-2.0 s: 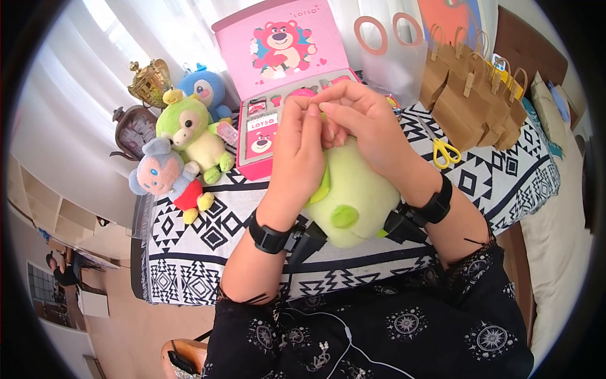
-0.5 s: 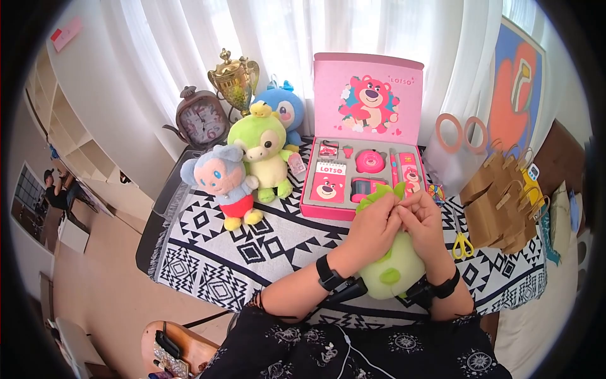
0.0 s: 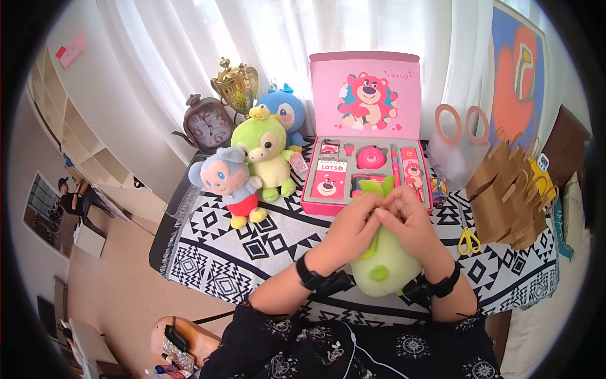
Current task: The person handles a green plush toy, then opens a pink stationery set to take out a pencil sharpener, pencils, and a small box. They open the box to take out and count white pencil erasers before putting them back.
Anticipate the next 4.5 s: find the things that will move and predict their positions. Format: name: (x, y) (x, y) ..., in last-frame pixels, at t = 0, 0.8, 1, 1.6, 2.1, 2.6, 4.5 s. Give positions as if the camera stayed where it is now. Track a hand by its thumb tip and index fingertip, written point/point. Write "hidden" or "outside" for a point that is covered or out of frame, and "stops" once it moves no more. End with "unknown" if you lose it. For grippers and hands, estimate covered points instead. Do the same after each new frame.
blue Mickey Mouse plush with red shorts: (232, 186) (230, 183) (229, 183) (192, 165) (200, 165) (264, 148) (278, 149)
green dinosaur plush with yellow topknot: (266, 153) (266, 153) (266, 153) (266, 153) (266, 153) (266, 153) (226, 161)
left hand: (380, 213)/(380, 205) (248, 189)/(220, 182) (246, 190)/(224, 182) (208, 170)/(186, 170) (219, 176)/(205, 169) (278, 155)/(264, 151) (237, 169)/(222, 168)
right hand: (380, 211)/(387, 202) (354, 260)/(364, 252) (356, 258)/(367, 251) (350, 263)/(363, 256) (349, 264)/(358, 254) stops

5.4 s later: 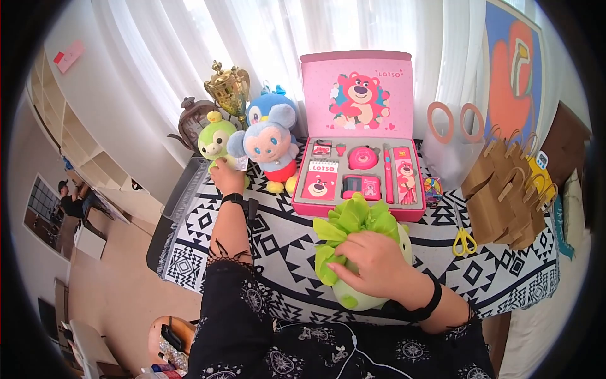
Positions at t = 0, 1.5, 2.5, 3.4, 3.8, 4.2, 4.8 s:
blue Mickey Mouse plush with red shorts: (271, 151) (271, 151) (211, 159) (189, 176) stops
left hand: (242, 169)/(223, 160) (250, 166)/(234, 161) (233, 172)/(209, 165) (206, 183)/(186, 185) (207, 181)/(184, 183) (211, 186)/(184, 187) (219, 190)/(194, 193)

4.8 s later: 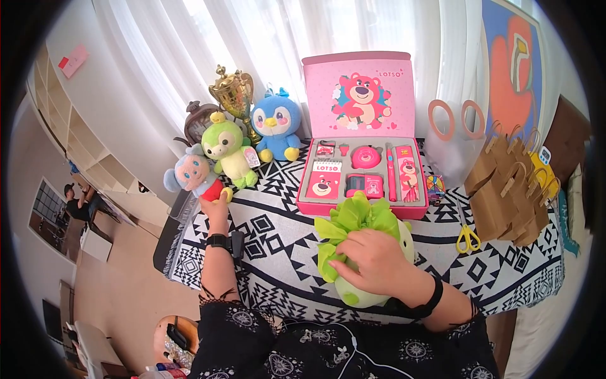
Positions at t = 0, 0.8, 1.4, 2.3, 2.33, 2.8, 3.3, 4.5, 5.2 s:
round green radish plush with leaves: (365, 258) (368, 257) (364, 254) (368, 261) (368, 261) (372, 260) (375, 260) stops
left hand: (225, 191)/(201, 194) (362, 182)/(359, 160) (351, 259)/(369, 198) (365, 225)/(377, 219) (366, 228)/(379, 222) (370, 237)/(373, 226) (379, 245)/(383, 235) (359, 232)/(365, 218) (366, 225)/(364, 218)
right hand: (335, 263)/(345, 256) (335, 262)/(346, 254) (368, 250)/(377, 229) (381, 252)/(381, 206) (380, 252)/(379, 207) (387, 239)/(386, 203) (389, 240)/(384, 210) (401, 244)/(381, 233) (392, 242)/(395, 233)

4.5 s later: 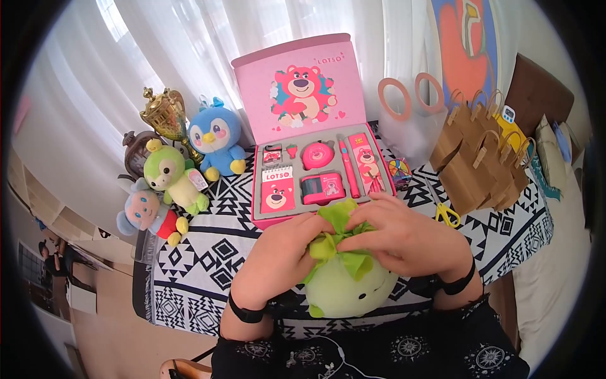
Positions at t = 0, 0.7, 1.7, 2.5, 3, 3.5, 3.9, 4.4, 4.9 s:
round green radish plush with leaves: (351, 273) (353, 276) (365, 251) (349, 255) (349, 250) (350, 252) (349, 244) (358, 174) (346, 179)
left hand: (326, 249)/(328, 233) (331, 239)/(327, 231) (350, 300)/(363, 222) (340, 244)/(337, 202) (353, 279)/(347, 204) (360, 284)/(352, 195) (344, 282)/(320, 182) (358, 254)/(284, 158) (343, 240)/(288, 159)
right hand: (376, 253)/(350, 248) (365, 255)/(366, 244) (375, 250)/(367, 194) (364, 225)/(351, 189) (368, 263)/(349, 204) (356, 263)/(347, 207) (364, 249)/(352, 196) (393, 183)/(406, 126) (371, 207)/(397, 137)

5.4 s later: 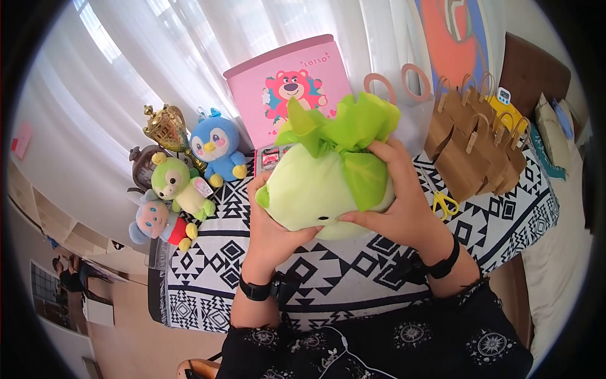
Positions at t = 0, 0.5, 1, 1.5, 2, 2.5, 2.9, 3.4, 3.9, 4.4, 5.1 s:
round green radish plush with leaves: (327, 178) (287, 179) (205, 188) (212, 192) stops
pink crank pencil sharpener: (317, 184) (317, 184) (317, 184) (317, 184) (317, 184) (321, 184) (323, 184) (320, 185) (322, 183) (317, 179) (337, 233)
left hand: (322, 224)/(273, 171) (277, 219)/(229, 180) (195, 208)/(181, 201) (200, 205)/(195, 206) (226, 192)/(204, 182) (324, 193)/(313, 174) (325, 193)/(314, 174) (322, 197)/(312, 173) (320, 198)/(318, 171) (320, 193)/(309, 164) (336, 252)/(330, 216)
right hand: (344, 218)/(363, 140) (342, 227)/(346, 151) (340, 237)/(334, 179) (339, 235)/(330, 182) (343, 226)/(337, 182) (394, 225)/(392, 188) (466, 358)/(480, 324) (429, 352)/(438, 313) (411, 290)/(398, 254) (330, 207)/(334, 168) (345, 202)/(335, 184)

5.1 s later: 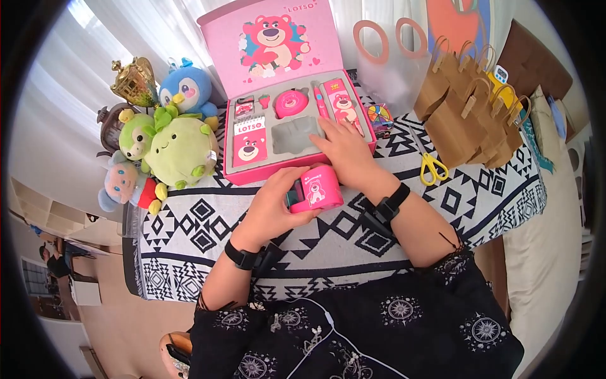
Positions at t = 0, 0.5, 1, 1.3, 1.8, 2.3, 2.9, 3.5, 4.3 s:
right hand: (325, 156)/(315, 135) (324, 162)/(313, 138) (338, 175)/(328, 162) (337, 199)/(335, 169) (336, 210)/(326, 168) (333, 209)/(326, 169) (332, 207)/(329, 168) (344, 214)/(330, 168) (337, 212)/(327, 168)

